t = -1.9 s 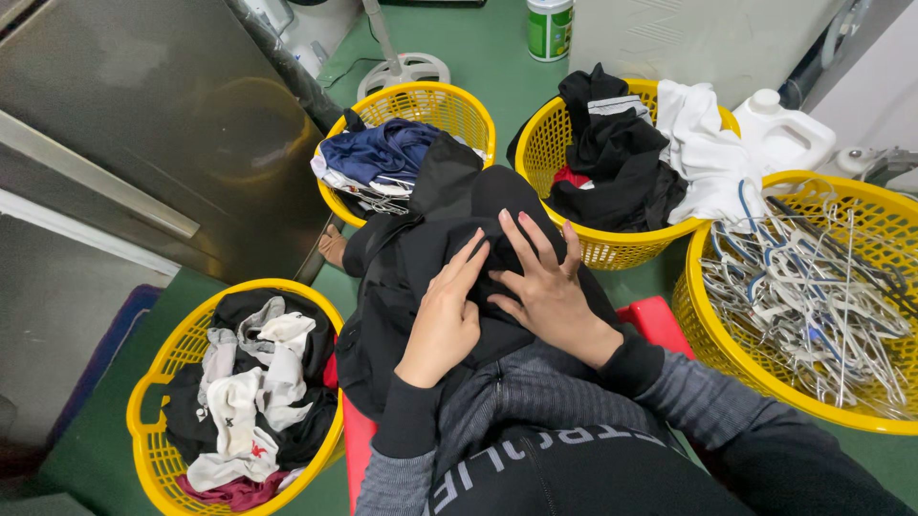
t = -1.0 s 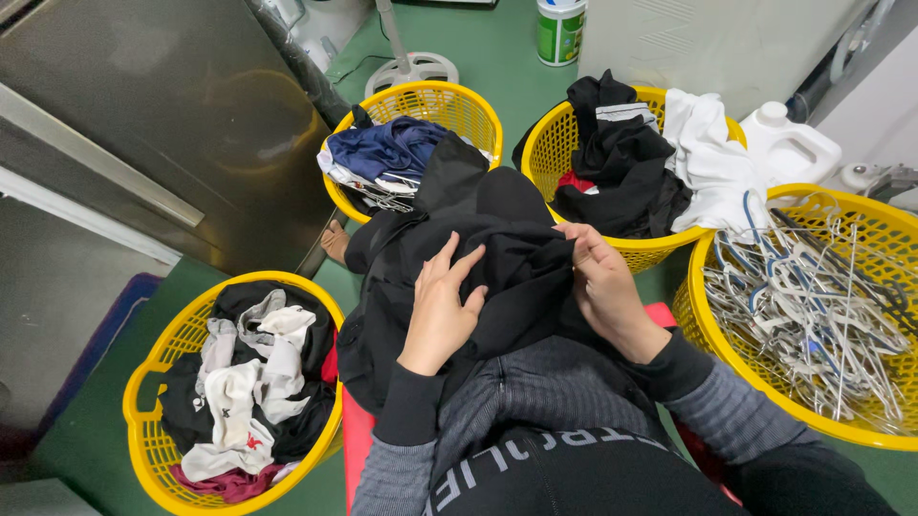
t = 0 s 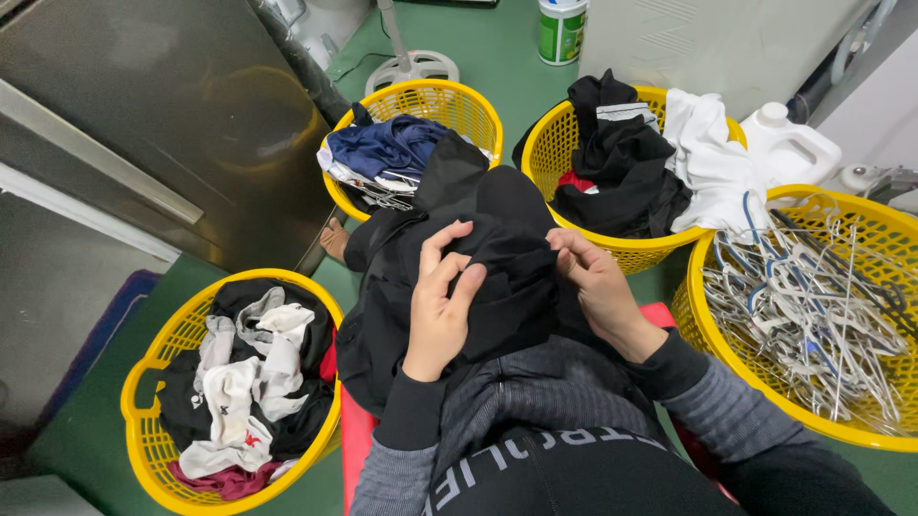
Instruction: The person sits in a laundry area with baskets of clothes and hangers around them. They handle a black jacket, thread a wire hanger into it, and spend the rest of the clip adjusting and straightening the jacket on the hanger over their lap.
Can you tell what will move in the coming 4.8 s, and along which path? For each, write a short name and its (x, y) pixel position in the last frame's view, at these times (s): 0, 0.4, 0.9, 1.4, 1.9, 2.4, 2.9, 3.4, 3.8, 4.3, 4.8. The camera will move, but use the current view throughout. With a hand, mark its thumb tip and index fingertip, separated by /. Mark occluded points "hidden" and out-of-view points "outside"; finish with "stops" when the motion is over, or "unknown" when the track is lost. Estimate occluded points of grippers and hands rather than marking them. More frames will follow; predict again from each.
left hand: (484, 271)/(480, 278) (488, 280)/(481, 282) (501, 281)/(485, 286) (460, 266)/(451, 274) (506, 284)/(487, 282) (465, 261)/(454, 276) (467, 263)/(454, 257) (512, 303)/(505, 288) (515, 321)/(512, 315) (511, 328)/(509, 319) (509, 320)/(510, 310)
right hand: (559, 251)/(550, 253) (556, 259)/(551, 250) (543, 288)/(555, 279) (575, 251)/(581, 246) (549, 293)/(562, 274) (557, 285)/(568, 281) (578, 273)/(581, 267) (550, 309)/(559, 302) (546, 296)/(544, 262) (556, 262)/(568, 253) (545, 262)/(558, 251)

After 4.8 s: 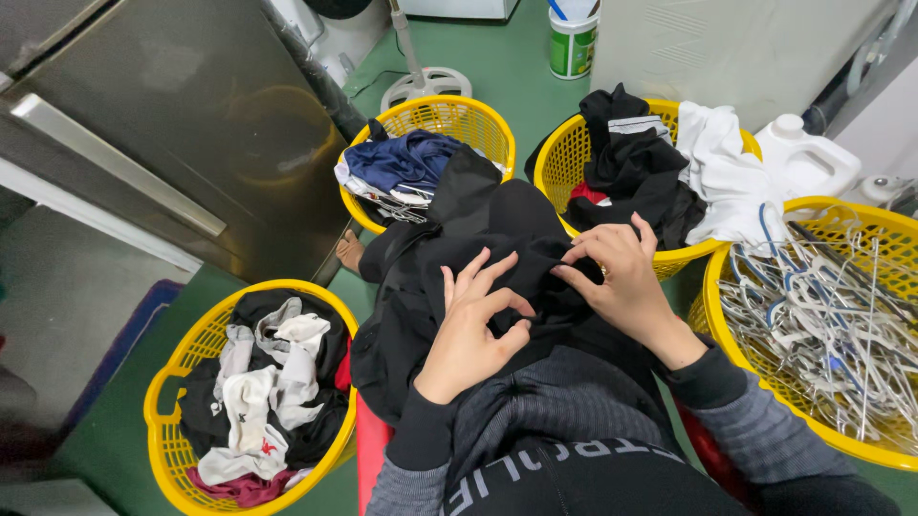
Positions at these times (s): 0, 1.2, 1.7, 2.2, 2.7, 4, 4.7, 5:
left hand: (523, 331)/(524, 321) (513, 293)/(501, 292) (472, 276)/(455, 296) (479, 281)/(472, 265) (519, 310)/(500, 287) (492, 294)/(486, 294) (434, 266)/(438, 269) (488, 286)/(483, 284)
right hand: (559, 274)/(571, 263) (542, 309)/(556, 286) (565, 303)/(570, 294) (563, 299)/(569, 285) (547, 309)/(551, 294) (551, 308)/(539, 272) (606, 244)/(610, 240) (602, 244)/(603, 236)

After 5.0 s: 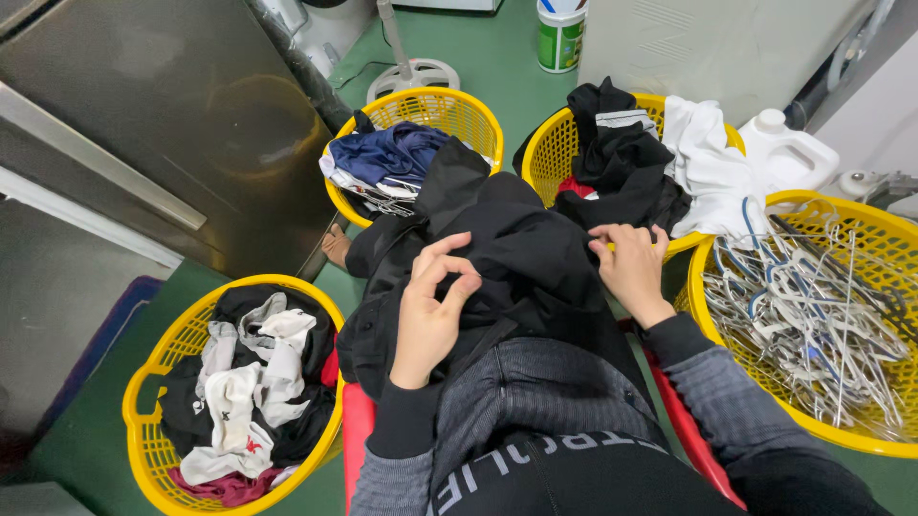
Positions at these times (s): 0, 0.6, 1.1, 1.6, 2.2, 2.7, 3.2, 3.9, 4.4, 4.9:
left hand: (475, 280)/(470, 278) (516, 312)/(495, 298) (511, 338)/(496, 329) (536, 319)/(536, 304) (533, 319)/(522, 303) (530, 323)/(520, 303) (488, 295)/(486, 285) (464, 285)/(463, 283) (491, 281)/(488, 274) (493, 280)/(488, 275)
right hand: (589, 237)/(590, 229) (538, 295)/(549, 284) (585, 245)/(592, 262) (562, 263)/(566, 267) (542, 281)/(543, 283) (537, 284)/(534, 272) (560, 297)/(532, 260) (579, 243)/(581, 239) (579, 247)/(575, 233) (547, 301)/(555, 291)

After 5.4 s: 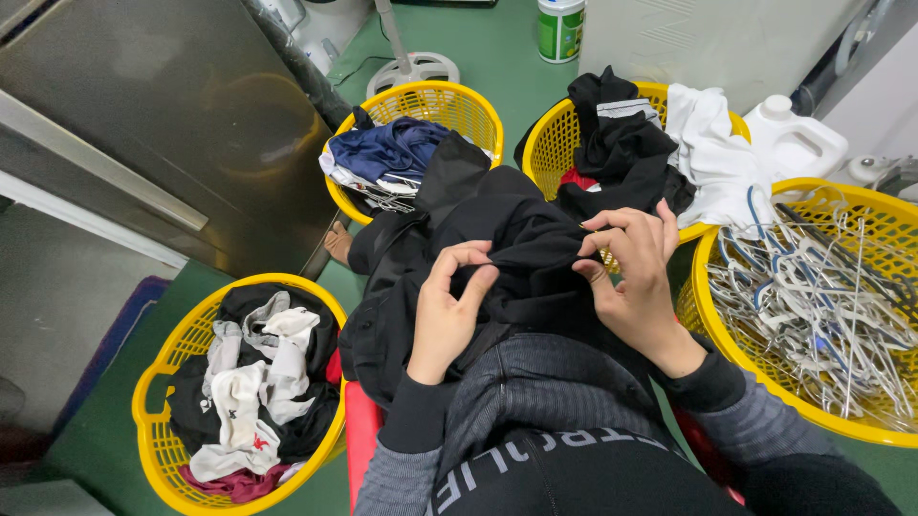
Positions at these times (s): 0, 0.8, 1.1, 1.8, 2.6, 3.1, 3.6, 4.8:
left hand: (493, 272)/(482, 263) (502, 277)/(489, 267) (485, 271)/(470, 261) (510, 295)/(515, 280) (502, 289)/(502, 287) (488, 277)/(487, 281) (441, 266)/(446, 268) (486, 272)/(491, 272)
right hand: (577, 261)/(588, 255) (551, 298)/(553, 292) (588, 282)/(588, 277) (571, 275)/(580, 266) (530, 339)/(534, 245) (539, 305)/(542, 237) (534, 304)/(532, 243) (578, 270)/(560, 214)

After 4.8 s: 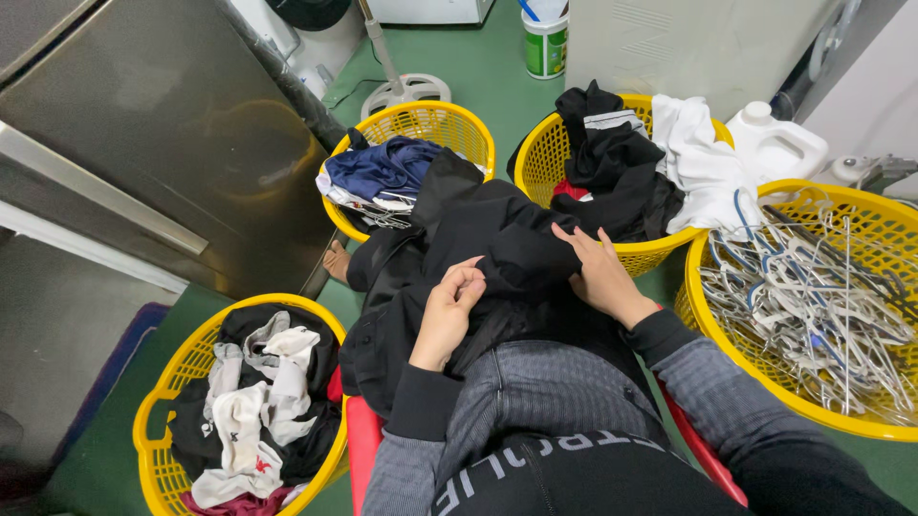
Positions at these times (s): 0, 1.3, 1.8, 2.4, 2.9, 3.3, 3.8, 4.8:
left hand: (484, 283)/(488, 282) (474, 287)/(473, 283) (485, 288)/(481, 281) (505, 301)/(494, 290) (500, 303)/(487, 304) (494, 289)/(491, 289) (502, 304)/(497, 291) (438, 269)/(435, 273)
right hand: (573, 277)/(552, 223) (523, 321)/(504, 294) (523, 301)/(516, 260) (522, 308)/(516, 257) (532, 306)/(519, 248) (546, 304)/(523, 255) (556, 300)/(526, 265) (519, 290)/(534, 234)

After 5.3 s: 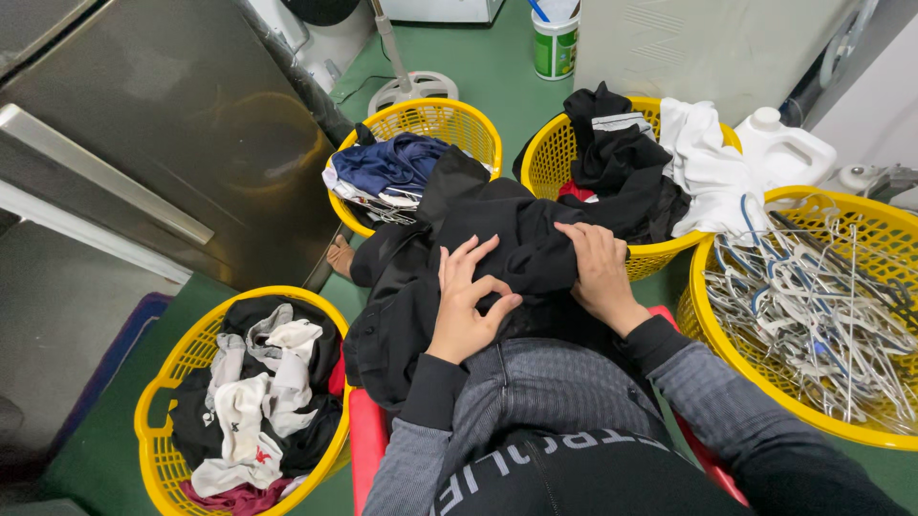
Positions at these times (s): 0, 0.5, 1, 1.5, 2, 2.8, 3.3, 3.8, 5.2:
left hand: (515, 300)/(503, 298) (506, 290)/(499, 286) (503, 290)/(500, 288) (474, 272)/(475, 277) (501, 281)/(496, 275) (501, 287)/(494, 285) (500, 285)/(492, 285) (478, 271)/(476, 275) (493, 276)/(481, 272)
right hand: (578, 271)/(560, 224) (553, 301)/(543, 240) (521, 307)/(521, 289) (559, 264)/(562, 264) (562, 254)/(566, 251) (541, 284)/(539, 279) (531, 290)/(525, 283) (571, 251)/(568, 252) (545, 281)/(548, 275)

